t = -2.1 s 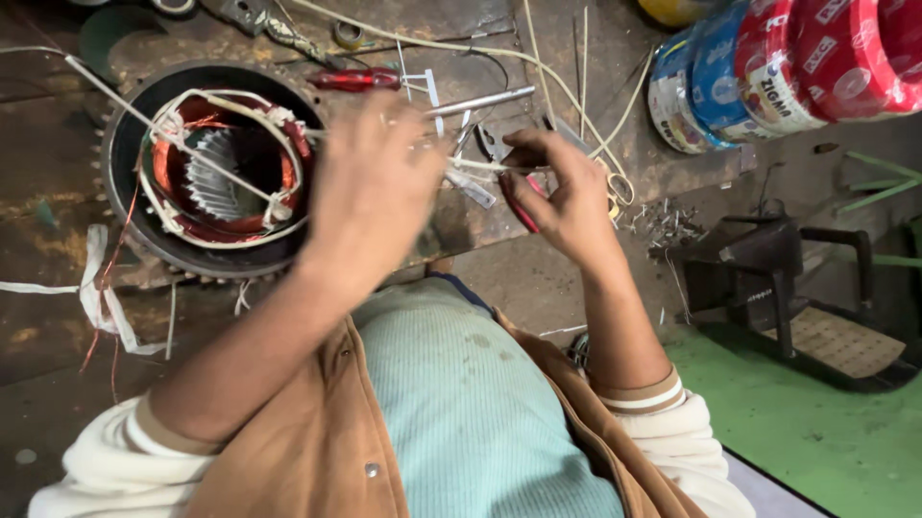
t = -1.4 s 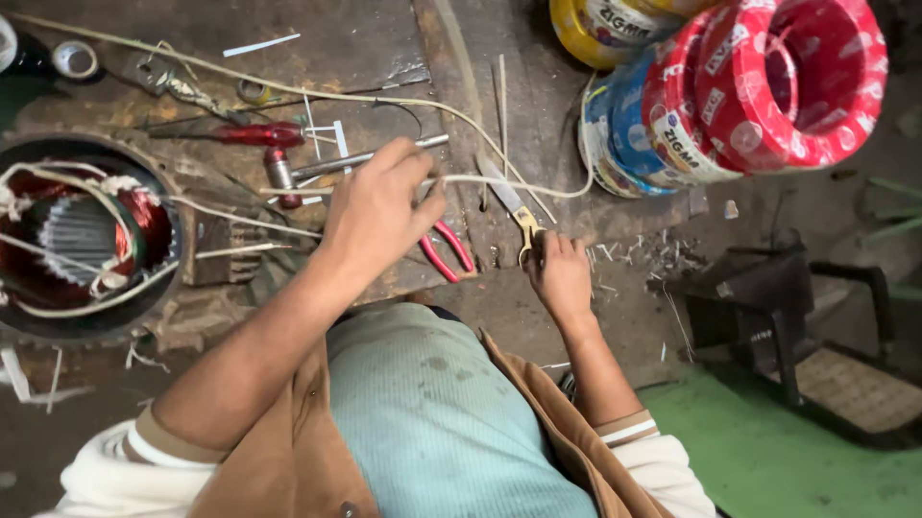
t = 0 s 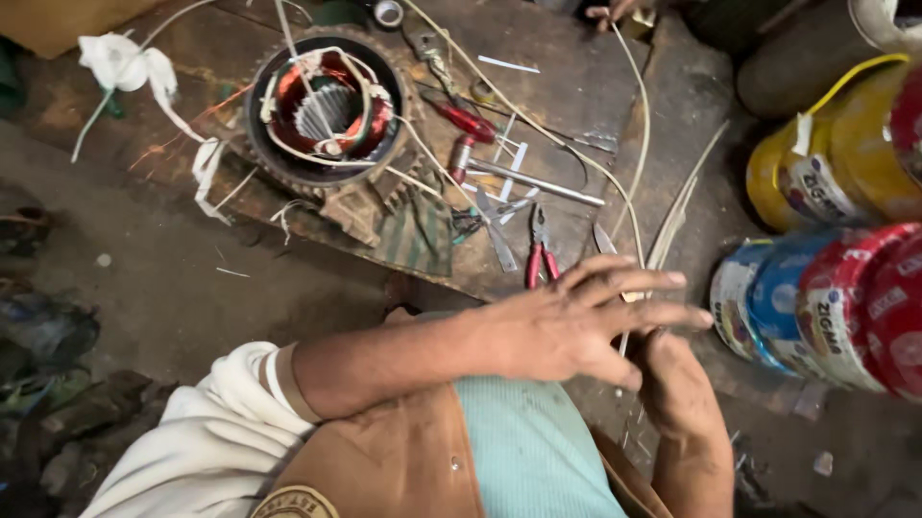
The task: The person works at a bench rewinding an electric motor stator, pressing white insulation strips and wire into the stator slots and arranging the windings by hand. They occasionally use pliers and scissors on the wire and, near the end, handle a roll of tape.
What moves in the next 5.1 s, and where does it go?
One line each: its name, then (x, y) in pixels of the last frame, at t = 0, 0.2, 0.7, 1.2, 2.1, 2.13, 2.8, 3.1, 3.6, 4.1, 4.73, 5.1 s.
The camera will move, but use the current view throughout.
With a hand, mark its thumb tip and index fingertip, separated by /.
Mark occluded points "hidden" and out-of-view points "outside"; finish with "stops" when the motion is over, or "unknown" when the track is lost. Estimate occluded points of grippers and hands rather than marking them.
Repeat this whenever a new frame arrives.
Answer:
short cream insulation sleeve: (627, 334) (789, 302) (776, 409) (745, 382) (744, 278) (766, 262) (597, 301) (605, 266) (606, 241) (562, 245) (538, 240) (421, 189)
copper lead wire: hidden hidden (611, 300) (604, 304) (537, 247) (533, 246) (496, 206) (482, 186) (482, 174) hidden hidden hidden
left hand: (620, 375)/(623, 395) (577, 308)/(603, 274) (570, 290)/(591, 279) (575, 293)/(605, 289) (484, 237)/(494, 216) (483, 232)/(494, 212) (477, 204)/(490, 187) (451, 175)/(472, 167) (455, 167)/(475, 164) (456, 170)/(466, 163) (444, 193)/(485, 153) (442, 344)/(431, 332)
right hand: (640, 338)/(619, 336) (695, 330)/(673, 319) (649, 325)/(670, 315) (635, 324)/(662, 320) (611, 278)/(629, 272) (607, 277)/(624, 272) (521, 229)/(523, 237) (526, 214)/(537, 206) (525, 194)/(521, 206) (495, 199)/(508, 182) (486, 215)/(499, 196) (441, 246)/(452, 222)

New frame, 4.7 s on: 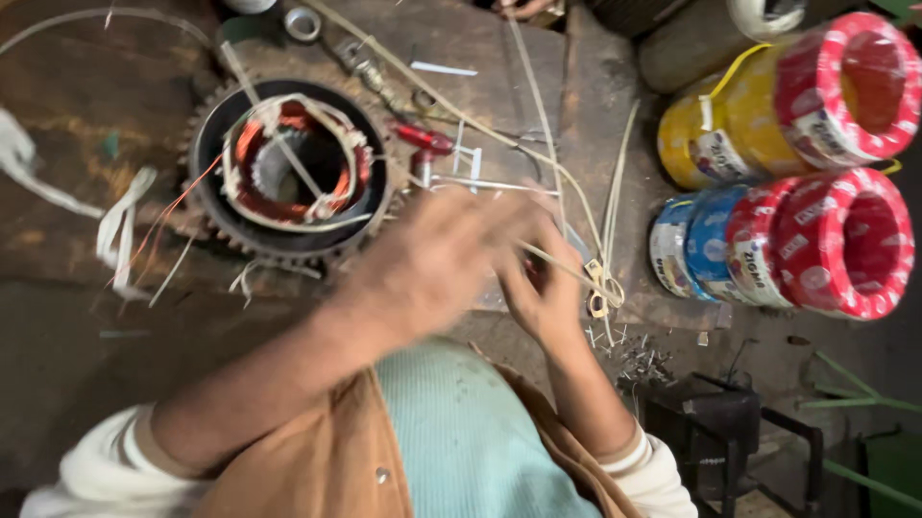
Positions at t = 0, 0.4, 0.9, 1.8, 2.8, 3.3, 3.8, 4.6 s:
short cream insulation sleeve: (555, 262) (460, 248) (429, 206) (410, 152) (386, 125) (357, 155) (361, 161) (368, 169)
copper lead wire: hidden hidden (476, 300) (418, 229) (437, 227) (413, 210) (417, 246) (461, 244)
left hand: (491, 252)/(542, 216) (572, 411)/(557, 403) (546, 421)/(572, 409) (419, 268)/(404, 260) (414, 232)/(410, 210) (397, 224)/(421, 205) (454, 283)/(460, 300) (380, 198)/(381, 153)
right hand: (496, 245)/(503, 225) (491, 299)/(498, 275) (420, 215)/(424, 191) (444, 225)/(430, 211) (404, 179)/(394, 169) (392, 189)/(370, 182) (389, 200)/(362, 198) (494, 233)/(481, 245)

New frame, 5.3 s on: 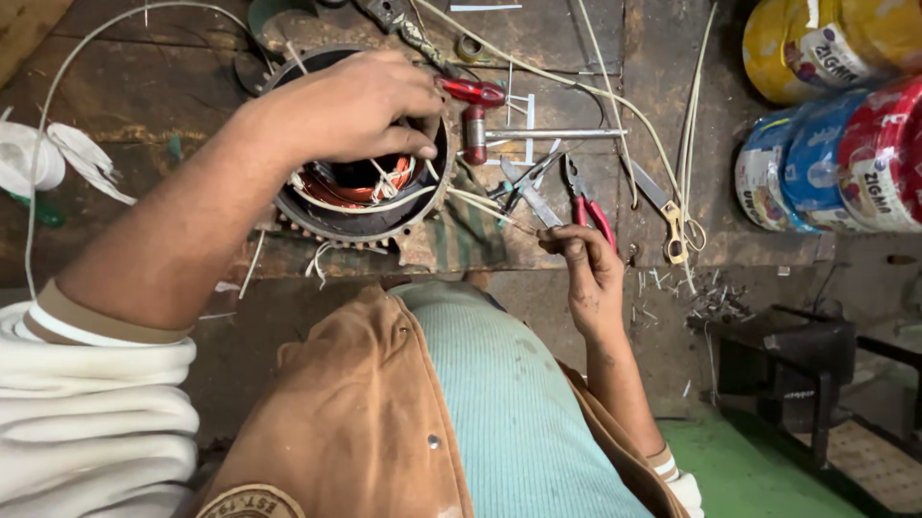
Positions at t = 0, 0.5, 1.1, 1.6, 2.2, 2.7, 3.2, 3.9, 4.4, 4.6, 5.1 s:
short cream insulation sleeve: (428, 165) (424, 153) (426, 152) (428, 153) (428, 155) (420, 141) stops
copper lead wire: (527, 230) (522, 227) (528, 230) (514, 231) (512, 243) (510, 216) (510, 216) (510, 216) (510, 216) hidden hidden
left hand: (431, 158)/(444, 118) (425, 133)/(417, 110) (431, 128)/(411, 99) (430, 126)/(421, 104) (437, 123)/(429, 92) (248, 182)/(228, 156) (259, 223)/(247, 189) (243, 346)/(209, 317) (121, 315)/(93, 284) (174, 337)/(166, 320) (211, 422)/(206, 407)
right hand: (572, 241)/(556, 234) (563, 228)/(551, 219) (569, 239)/(559, 242) (567, 230)/(563, 238) (553, 254)/(556, 249) (577, 263)/(594, 232) (572, 259)/(576, 232) (559, 207)/(567, 184) (568, 131)/(563, 107) (450, 30)/(442, 7) outside

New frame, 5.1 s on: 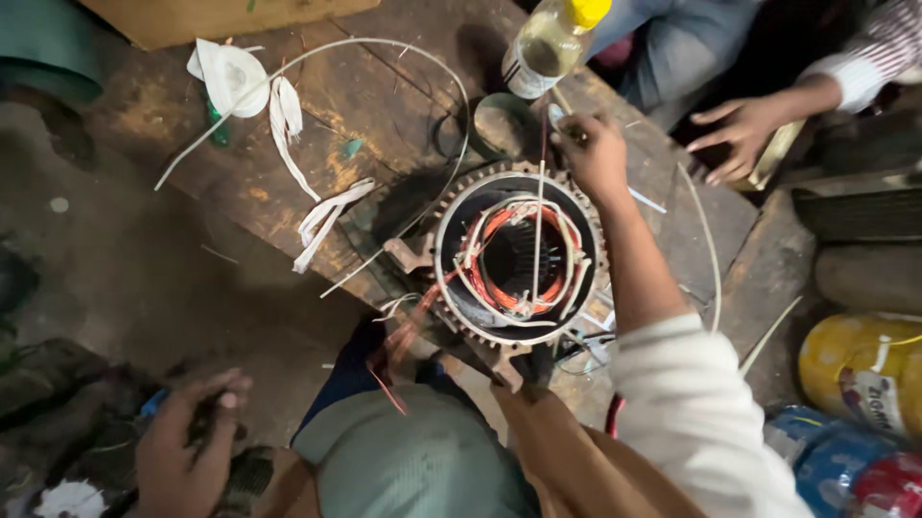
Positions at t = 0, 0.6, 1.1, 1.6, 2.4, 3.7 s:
black tape roll: (560, 118) (676, 496) outside (648, 510) outside outside
left hand: (229, 396)/(231, 378) (633, 480)/(644, 434) (642, 506)/(654, 495) (604, 511)/(630, 494) (531, 502)/(565, 509) (470, 447)/(516, 488)
right hand: (556, 137)/(564, 121) (631, 508)/(622, 476) outside/(621, 505) (594, 505)/(613, 493) outside (553, 510)/(503, 514)

